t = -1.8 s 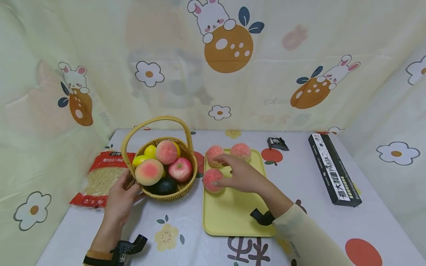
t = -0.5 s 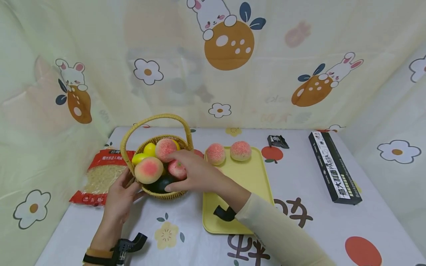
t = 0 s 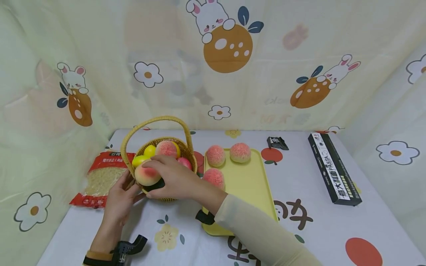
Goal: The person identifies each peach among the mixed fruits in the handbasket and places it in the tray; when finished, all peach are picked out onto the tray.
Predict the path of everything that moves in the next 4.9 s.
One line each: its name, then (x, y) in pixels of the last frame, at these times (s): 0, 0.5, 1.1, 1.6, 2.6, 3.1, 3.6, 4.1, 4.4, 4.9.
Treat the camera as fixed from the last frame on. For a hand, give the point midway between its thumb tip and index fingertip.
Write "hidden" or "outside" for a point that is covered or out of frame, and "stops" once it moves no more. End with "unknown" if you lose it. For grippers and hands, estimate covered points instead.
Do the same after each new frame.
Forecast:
yellow peach with a red blush: (148, 173) (146, 173) (146, 174) (145, 173) (145, 175) (146, 177) (148, 178) (160, 180) (174, 175) (206, 165)
right hand: (154, 179) (151, 177) (150, 175) (148, 177) (148, 179) (148, 181) (151, 181) (163, 183) (177, 178) (209, 168)

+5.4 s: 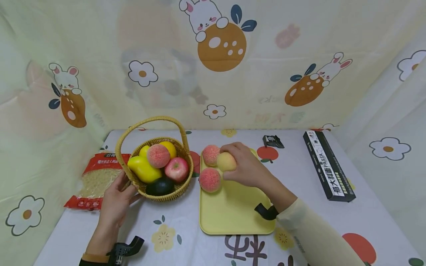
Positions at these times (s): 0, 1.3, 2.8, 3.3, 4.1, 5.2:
yellow peach with a red blush: (228, 162) (239, 173) stops
right hand: (228, 163) (239, 172) (246, 162) (231, 161) (179, 159) (162, 157)

